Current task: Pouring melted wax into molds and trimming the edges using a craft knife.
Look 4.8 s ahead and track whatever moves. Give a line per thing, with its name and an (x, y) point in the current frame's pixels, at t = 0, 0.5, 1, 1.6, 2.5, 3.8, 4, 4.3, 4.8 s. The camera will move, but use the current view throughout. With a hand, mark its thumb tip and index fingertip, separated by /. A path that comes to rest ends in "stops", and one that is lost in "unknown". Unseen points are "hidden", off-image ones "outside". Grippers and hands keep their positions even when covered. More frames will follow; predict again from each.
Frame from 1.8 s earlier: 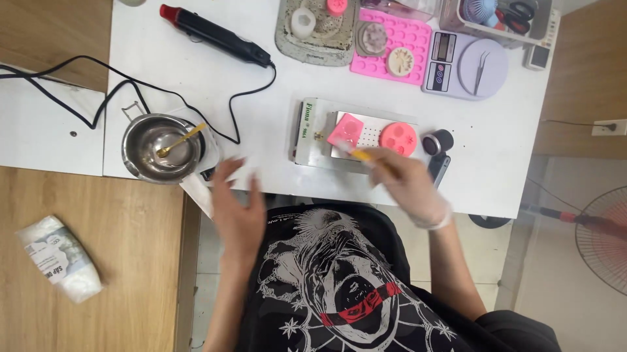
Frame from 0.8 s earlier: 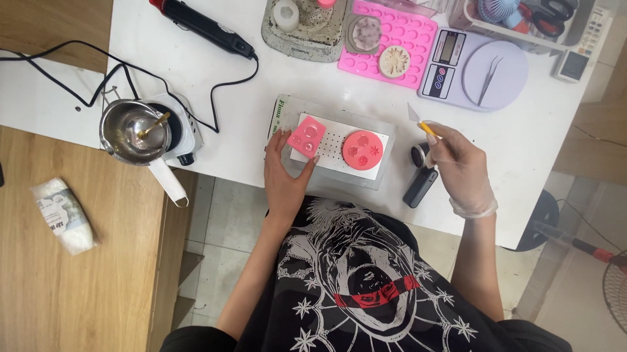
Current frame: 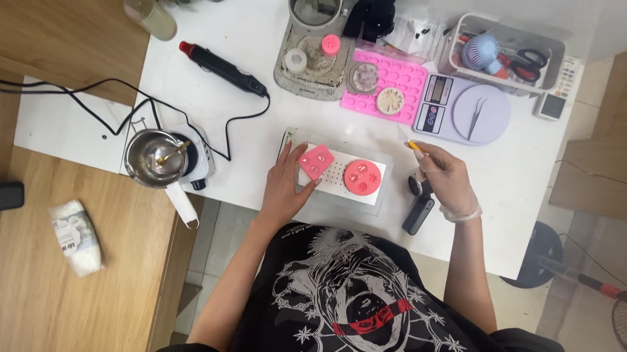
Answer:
yellow-handled craft knife: (415, 148) (419, 152) (408, 163) (356, 151) (345, 145) (347, 148) stops
left hand: (318, 181)/(303, 145) (321, 186)/(318, 148) (314, 185)/(337, 151) (312, 181)/(313, 139) (312, 181)/(316, 143) stops
right hand: (419, 157)/(412, 147) (420, 159)/(414, 150) (412, 170)/(407, 157) (359, 153)/(363, 150) (347, 149)/(352, 141) (348, 153)/(351, 144) stops

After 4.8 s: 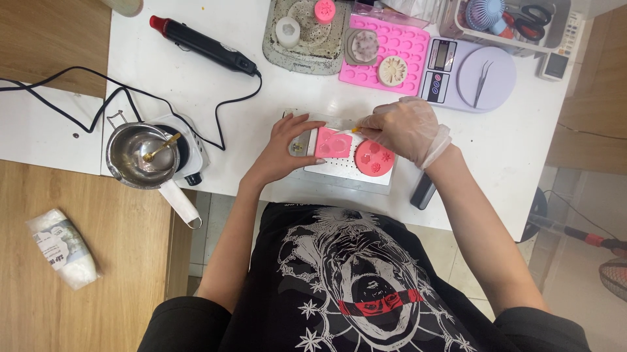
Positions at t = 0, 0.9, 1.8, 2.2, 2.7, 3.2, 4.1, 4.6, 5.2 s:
yellow-handled craft knife: (359, 129) (357, 133) (361, 135) (358, 137) (368, 138) (245, 155) (221, 151) (346, 166) (434, 178)
pink rectangular silicone mold: (334, 144) (333, 143) (334, 144) (333, 144) (332, 142) (332, 142) (332, 142) (332, 142) (380, 141)
left hand: (322, 165)/(323, 125) (322, 165)/(324, 124) (323, 165)/(324, 124) (324, 164)/(324, 124) (323, 170)/(312, 117) (206, 195)/(208, 187) (209, 185)/(234, 186) (243, 179)/(215, 152) (364, 161)/(363, 107)
right hand: (362, 134)/(363, 127) (359, 141)/(364, 133) (364, 139)/(366, 131) (360, 143)/(362, 136) (375, 144)/(371, 134) (253, 165)/(239, 147) (232, 158)/(219, 145) (347, 178)/(344, 161) (437, 187)/(436, 171)

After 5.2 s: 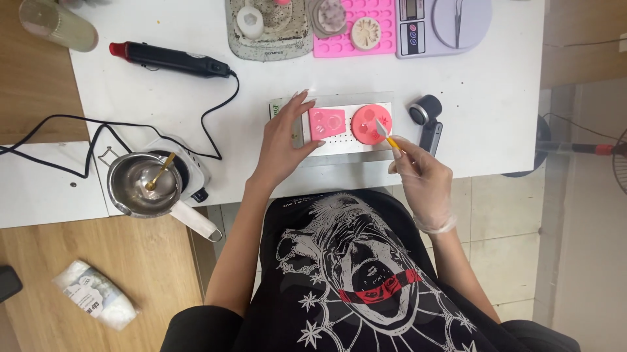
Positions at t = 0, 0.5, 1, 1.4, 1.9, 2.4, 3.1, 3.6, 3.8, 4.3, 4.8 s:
yellow-handled craft knife: (394, 145) (362, 137) (332, 149) (340, 149) (341, 148) (341, 153) (330, 151) (326, 162) (315, 170) (205, 190) (190, 183)
pink rectangular silicone mold: (326, 122) (317, 134) (305, 143) (304, 142) (302, 139) (306, 136) stops
left hand: (323, 145)/(305, 90) (320, 154)/(291, 116) (320, 159)/(276, 133) (327, 156)/(277, 132) (326, 166)/(282, 112) (322, 157)/(290, 103) (320, 163)/(282, 119) (318, 165)/(281, 121) (309, 173)/(266, 133) (189, 236)/(162, 244) (192, 221)/(207, 215)
right hand: (398, 153)/(395, 137) (372, 145)/(365, 128) (337, 157)/(333, 142) (347, 157)/(344, 143) (348, 157)/(345, 143) (350, 159)/(348, 146) (332, 157)/(335, 148) (333, 168)/(327, 153) (327, 176)/(316, 163) (221, 197)/(196, 183) (208, 189)/(182, 179)

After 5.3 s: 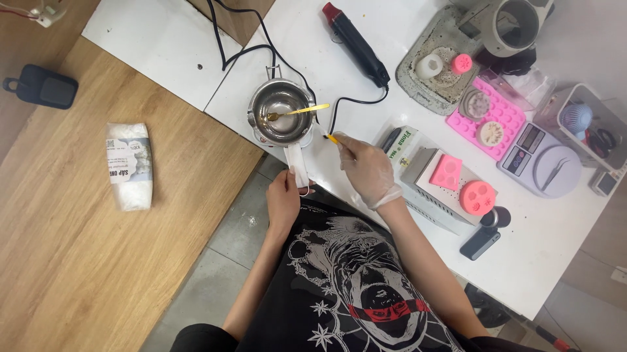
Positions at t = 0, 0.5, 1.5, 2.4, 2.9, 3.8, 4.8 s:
yellow-handled craft knife: (334, 141) (411, 177) (497, 202) (470, 200) (470, 198) (478, 199) (484, 199)
pink rectangular silicone mold: (447, 172) (447, 172) (459, 181) (454, 182) (452, 182) (448, 182) (446, 183)
left hand: (292, 169)/(302, 175) (304, 173)/(283, 160) (450, 198)/(460, 150) (445, 199)/(454, 153) (446, 199)/(451, 150) stops
right hand: (341, 146)/(335, 133) (418, 191)/(410, 178) (503, 216)/(503, 200) (470, 213)/(474, 197) (470, 209)/(476, 195) (481, 211)/(483, 196) (483, 209)/(486, 194)

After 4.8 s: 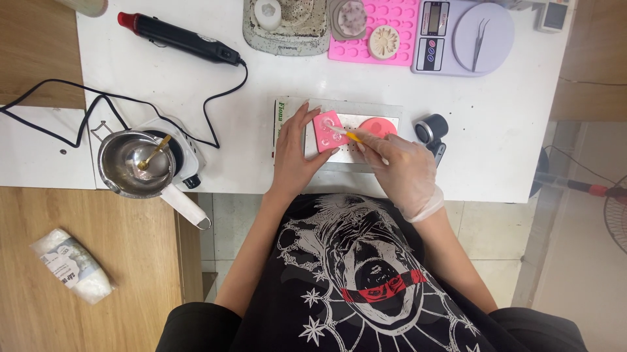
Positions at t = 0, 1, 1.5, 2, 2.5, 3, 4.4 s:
yellow-handled craft knife: (354, 137) (195, 168) (191, 164) (194, 167) (271, 189) (426, 141) (455, 116)
pink rectangular silicone mold: (330, 130) (345, 122) (345, 122) (345, 122) (345, 122) (345, 122) (336, 134)
left hand: (337, 151)/(305, 102) (242, 211)/(231, 203) (211, 192)/(229, 195) (199, 191)/(221, 195) (197, 213)/(186, 209) (348, 164)/(313, 111) (345, 172)/(337, 102)
right hand: (357, 148)/(355, 130) (203, 173)/(198, 158) (193, 168)/(201, 163) (198, 170)/(203, 165) (281, 196)/(278, 183) (432, 159)/(426, 143) (459, 129)/(455, 121)

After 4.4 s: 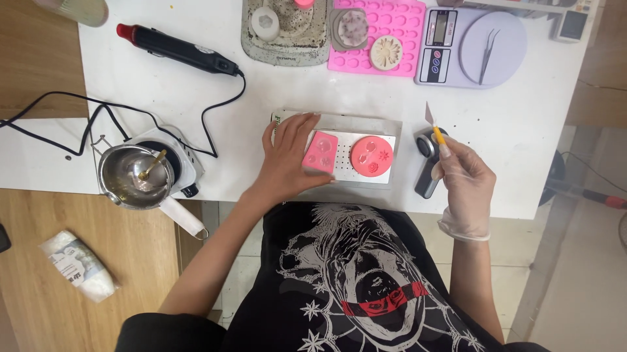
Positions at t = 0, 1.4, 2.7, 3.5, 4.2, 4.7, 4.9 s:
yellow-handled craft knife: (439, 137) (420, 142) (461, 140) (388, 165) (377, 165) stops
pink rectangular silicone mold: (320, 153) (316, 141) (298, 144) stops
left hand: (330, 190)/(320, 121) (337, 166)/(313, 123) (341, 182)/(306, 160) (361, 169)/(331, 132) (360, 170)/(330, 130) (361, 171)/(335, 133) (362, 171)/(335, 133)
right hand: (442, 151)/(439, 141) (426, 157)/(422, 147) (436, 148)/(451, 158) (392, 174)/(393, 164) (380, 173)/(380, 161) stops

